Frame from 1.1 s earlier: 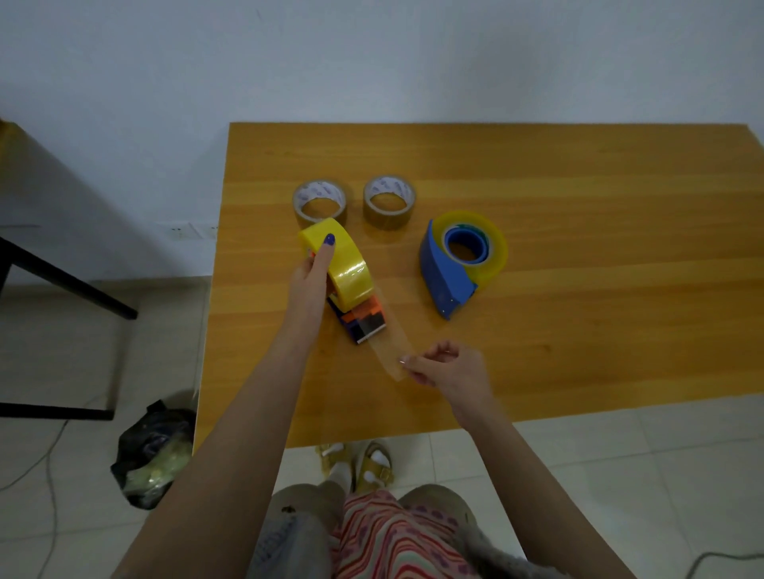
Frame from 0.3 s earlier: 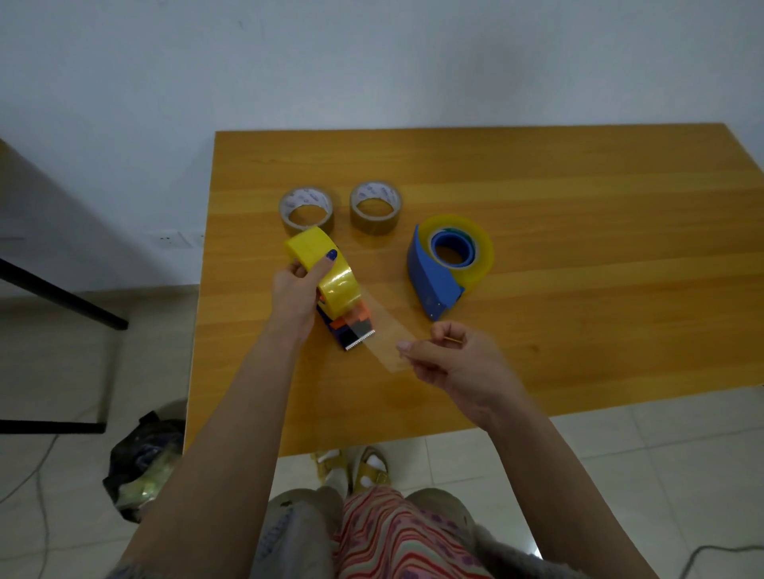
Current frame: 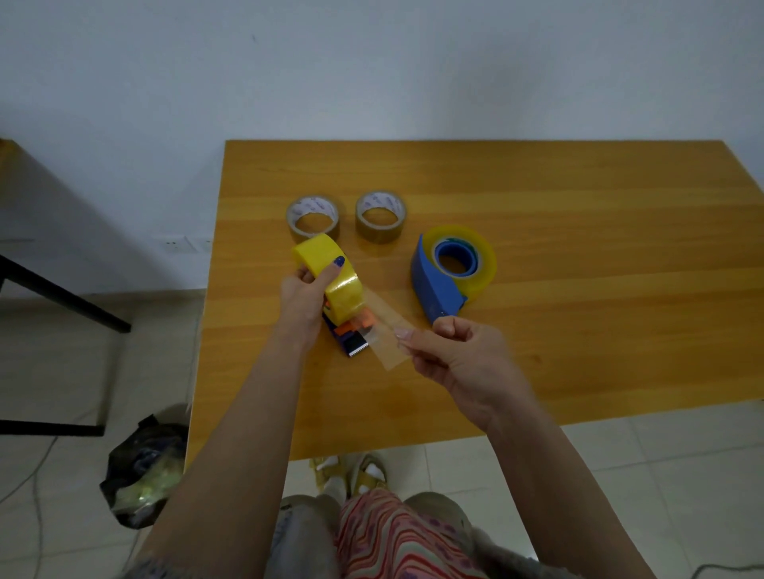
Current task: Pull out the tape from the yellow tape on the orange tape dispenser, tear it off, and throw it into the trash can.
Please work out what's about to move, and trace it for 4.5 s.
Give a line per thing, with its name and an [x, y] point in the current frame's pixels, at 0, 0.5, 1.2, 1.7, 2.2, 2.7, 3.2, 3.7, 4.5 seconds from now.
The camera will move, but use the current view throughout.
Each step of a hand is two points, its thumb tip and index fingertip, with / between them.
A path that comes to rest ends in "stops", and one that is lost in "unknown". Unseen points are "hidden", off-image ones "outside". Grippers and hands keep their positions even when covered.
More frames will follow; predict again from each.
orange tape dispenser with yellow tape roll: [334, 291] [335, 292] [334, 292] [343, 291] [341, 280] [337, 279] [332, 274] stops
strip of clear tape: [386, 334] [402, 359] [399, 386] [394, 380] [389, 362] [376, 354] [373, 349] [367, 339] [359, 355]
left hand: [341, 269]/[339, 265] [335, 252]/[337, 260] [330, 271]/[337, 268] [310, 235]/[349, 248] [305, 219]/[341, 232] [306, 215]/[338, 233] [304, 219]/[329, 229] [297, 214]/[326, 222] [299, 217]/[327, 221]
right hand: [398, 335]/[447, 336] [422, 376]/[458, 367] [416, 402]/[444, 396] [409, 395]/[428, 390] [400, 369]/[417, 365] [387, 365]/[403, 362] [380, 351]/[388, 343] [378, 334]/[376, 332] [359, 365]/[358, 365]

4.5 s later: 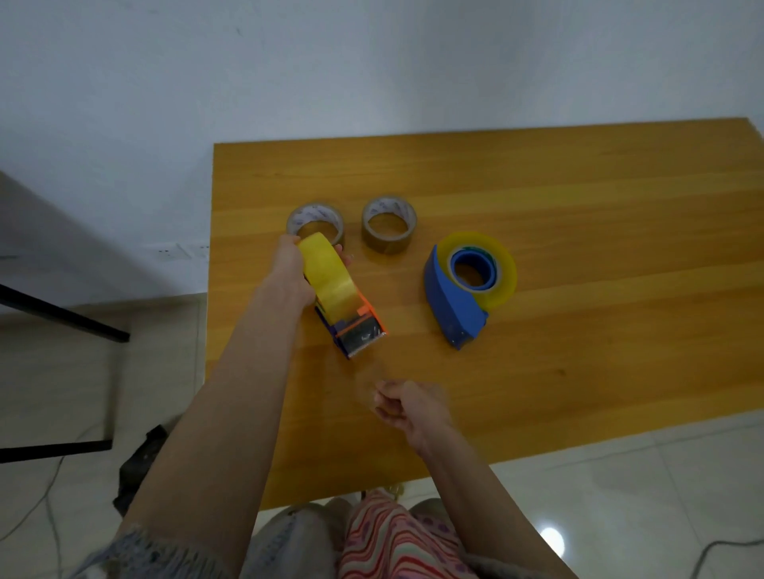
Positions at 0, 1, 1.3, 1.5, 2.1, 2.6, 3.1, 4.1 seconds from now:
orange tape dispenser with yellow tape roll: [335, 293] [325, 297] [322, 300] [319, 304] [319, 304] [319, 304] [319, 304] hidden
strip of clear tape: [376, 384] [414, 333] [404, 320] [406, 296] [419, 292] [412, 304] [305, 363] [130, 573]
left hand: [302, 235]/[334, 240] [313, 247]/[342, 262] [311, 248]/[290, 249] [347, 276]/[353, 282] [418, 302]/[406, 270] [409, 304]/[403, 307] [302, 358]/[301, 353] outside
right hand: [377, 395]/[376, 395] [426, 320]/[425, 328] [418, 302]/[419, 318] [421, 276]/[422, 297] [439, 270]/[426, 292] [422, 285]/[422, 289] [307, 348]/[305, 336] [148, 532]/[146, 523]

